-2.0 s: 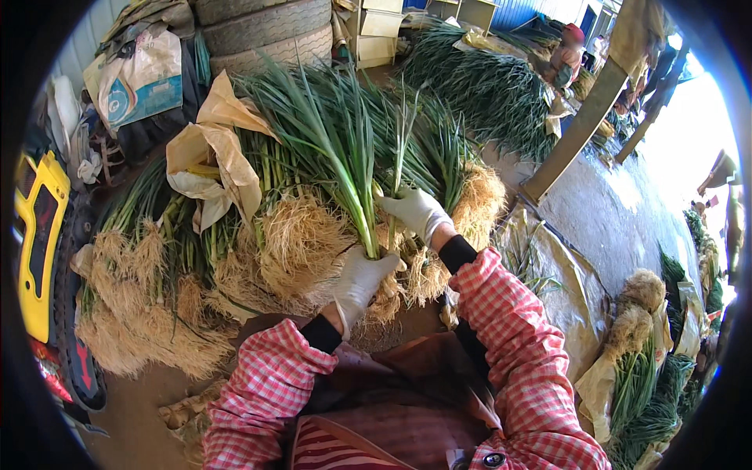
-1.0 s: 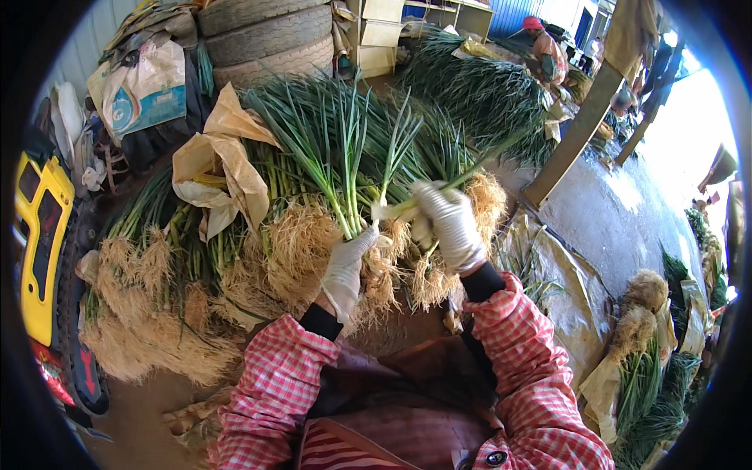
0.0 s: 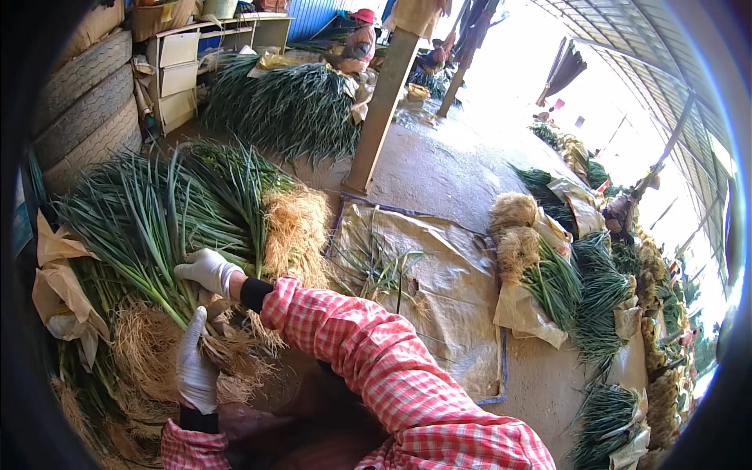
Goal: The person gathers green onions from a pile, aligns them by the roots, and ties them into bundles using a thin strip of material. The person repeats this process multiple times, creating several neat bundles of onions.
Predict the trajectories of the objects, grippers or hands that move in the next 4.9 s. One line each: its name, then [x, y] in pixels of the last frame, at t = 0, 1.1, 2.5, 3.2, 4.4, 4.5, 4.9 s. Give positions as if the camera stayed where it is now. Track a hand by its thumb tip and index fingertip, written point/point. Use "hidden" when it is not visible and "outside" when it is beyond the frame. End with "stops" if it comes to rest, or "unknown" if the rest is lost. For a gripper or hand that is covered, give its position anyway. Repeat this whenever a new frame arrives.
bunch of green onions: [168, 288] [142, 280] [174, 296] [164, 288] [151, 289] [151, 290] [170, 290]
left hand: [193, 318]/[209, 312] [166, 313]/[180, 298] [209, 322]/[224, 318] [189, 329]/[206, 322] [181, 318]/[197, 307] [180, 316]/[196, 307] [204, 326]/[219, 320]
right hand: [175, 270]/[186, 282] [235, 225]/[227, 247] [200, 275]/[209, 280] [186, 289]/[198, 285] [228, 249]/[224, 261] [208, 266]/[202, 279] [182, 294]/[194, 288]

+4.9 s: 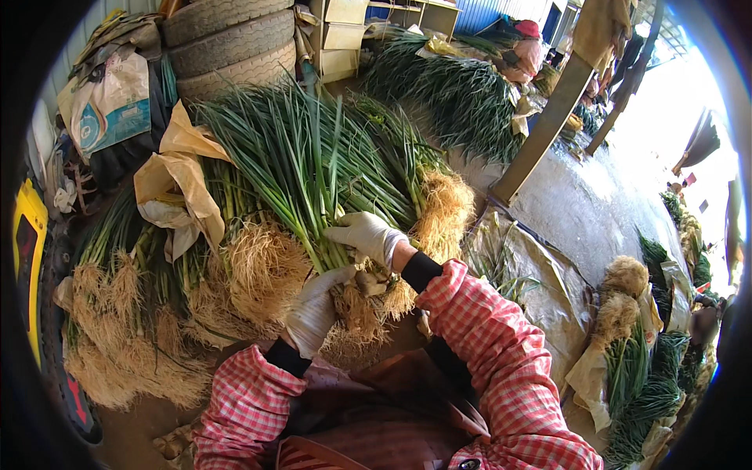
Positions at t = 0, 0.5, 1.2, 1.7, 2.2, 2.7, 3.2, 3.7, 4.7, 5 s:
single green onion: hidden [416, 206] [376, 230] [361, 212] [345, 214] [355, 211] [344, 218] [360, 211] [352, 225] [353, 228]
left hand: [345, 269]/[360, 270] [353, 260]/[368, 264] [347, 265]/[360, 262] [342, 265]/[351, 261] [335, 257]/[359, 252] [345, 266]/[357, 262] [325, 262]/[339, 259] [345, 255]/[334, 239] [343, 265]/[357, 264] [349, 267]/[358, 262]
right hand: [326, 231]/[337, 230] [416, 215]/[437, 213] [356, 290]/[361, 285] [356, 224]/[349, 227] [402, 204]/[401, 206] [351, 205]/[347, 220] [332, 246]/[340, 253] [368, 221]/[358, 231] [352, 204]/[350, 213] [349, 217]/[356, 222]

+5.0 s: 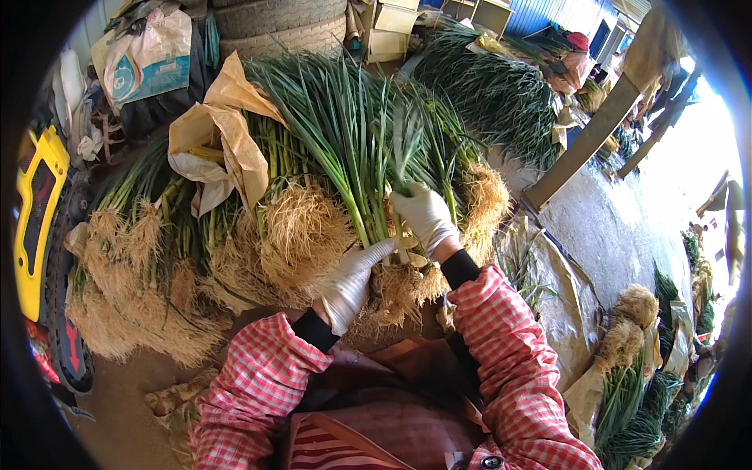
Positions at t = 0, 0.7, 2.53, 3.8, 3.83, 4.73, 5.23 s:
bunch of green onions: [367, 202] [364, 200] [325, 159] [367, 205] [366, 206] [359, 200] [354, 197]
left hand: [391, 244]/[399, 241] [383, 245]/[404, 247] [346, 200]/[366, 191] [400, 248]/[405, 254] [398, 248]/[403, 254] [377, 231]/[389, 243] [378, 227]/[400, 234]
right hand: [394, 194]/[398, 201] [391, 185]/[387, 191] [535, 250]/[544, 249] [404, 189]/[413, 208] [404, 189]/[414, 207] [388, 230]/[378, 236] [417, 197]/[399, 213]

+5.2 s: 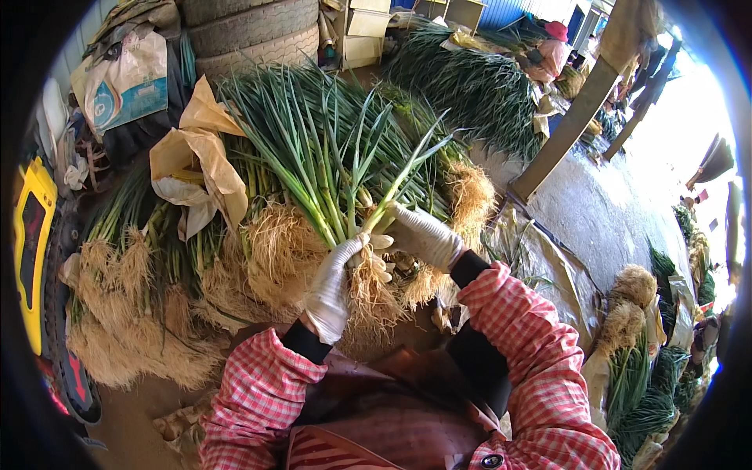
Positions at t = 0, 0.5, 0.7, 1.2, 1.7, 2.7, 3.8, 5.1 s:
bunch of green onions: [335, 209] [345, 213] [346, 211] [343, 212] [329, 192] [313, 197] [296, 187] [337, 216]
left hand: [360, 238]/[384, 242] [368, 245]/[385, 249] [354, 239]/[373, 245] [358, 264]/[370, 241] [347, 228]/[367, 228] [339, 222]/[357, 221] [323, 213]/[342, 208] [370, 252]/[380, 247]
right hand: [398, 203]/[382, 221] [372, 211]/[370, 217] [364, 236]/[373, 234] [347, 281]/[350, 272] [541, 264]/[545, 247] [516, 230]/[520, 230] [429, 193]/[426, 201] [373, 203]/[372, 202]

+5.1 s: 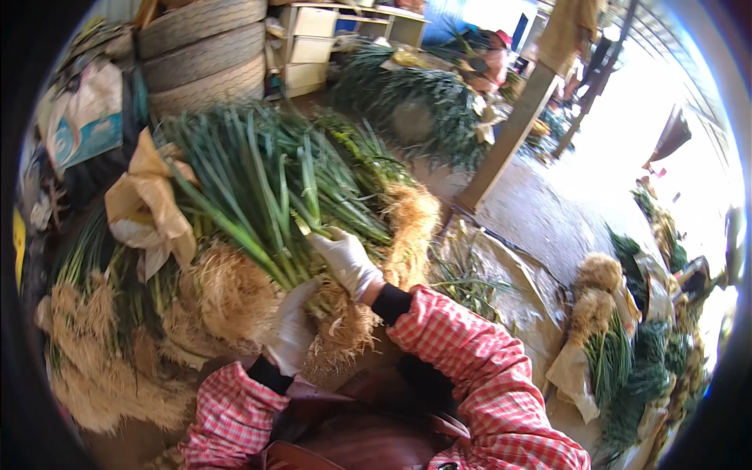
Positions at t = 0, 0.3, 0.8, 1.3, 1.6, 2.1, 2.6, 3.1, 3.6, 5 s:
bunch of green onions: [280, 249] [279, 247] [273, 246] [274, 245] [235, 237] [267, 260] [273, 266] [270, 256] [273, 257] [248, 233]
single green onion: hidden hidden hidden [311, 227] [342, 175] [300, 223] [302, 230] [300, 229] [296, 228] [267, 216]
left hand: [311, 281]/[322, 275] [305, 278]/[321, 274] [304, 279]/[315, 275] [304, 277]/[317, 278] [273, 275]/[297, 267] [308, 291]/[318, 287] [309, 297]/[316, 298] [306, 285]/[313, 285] [299, 292]/[312, 288] [277, 268]/[292, 264]
right hand: [312, 233]/[313, 232] [327, 222]/[324, 223] [340, 198]/[351, 193] [302, 245]/[305, 242] [351, 187]/[333, 200] [303, 233]/[285, 243] [298, 232]/[310, 238] [338, 189]/[333, 210] [294, 216]/[287, 226] [363, 255]/[357, 267]

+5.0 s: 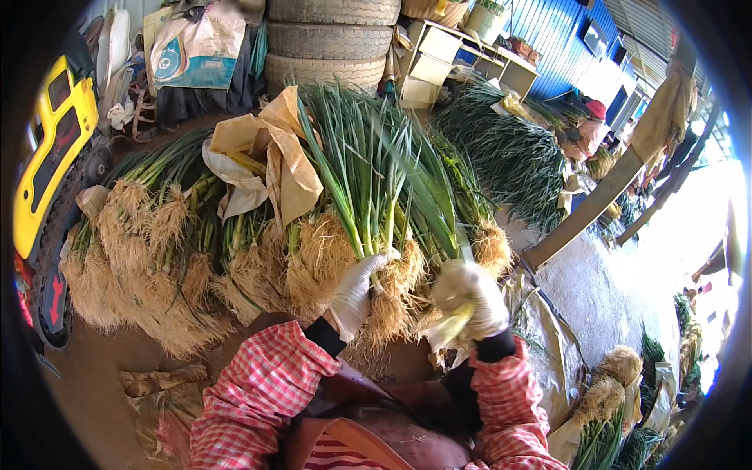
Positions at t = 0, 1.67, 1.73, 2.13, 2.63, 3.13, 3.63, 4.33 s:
bunch of green onions: [368, 214] [367, 219] [374, 218] [368, 226] [377, 249] [374, 241] [373, 233] [379, 237]
single green onion: hidden [452, 226] [452, 226] [459, 219] [421, 223] [431, 224] [429, 214] [427, 215]
left hand: [385, 253]/[395, 255] [402, 262]/[415, 263] [399, 253]/[413, 255] [388, 256]/[405, 258] [404, 285]/[412, 283] [395, 279]/[401, 278] [393, 267]/[403, 268] [394, 286]/[404, 277]
right hand: [470, 266]/[457, 275] [485, 209]/[479, 214] [485, 218]/[481, 222] [455, 236]/[458, 238] [398, 238]/[392, 246] [404, 255]/[406, 250] [426, 233]/[418, 233] [421, 210]/[391, 220]

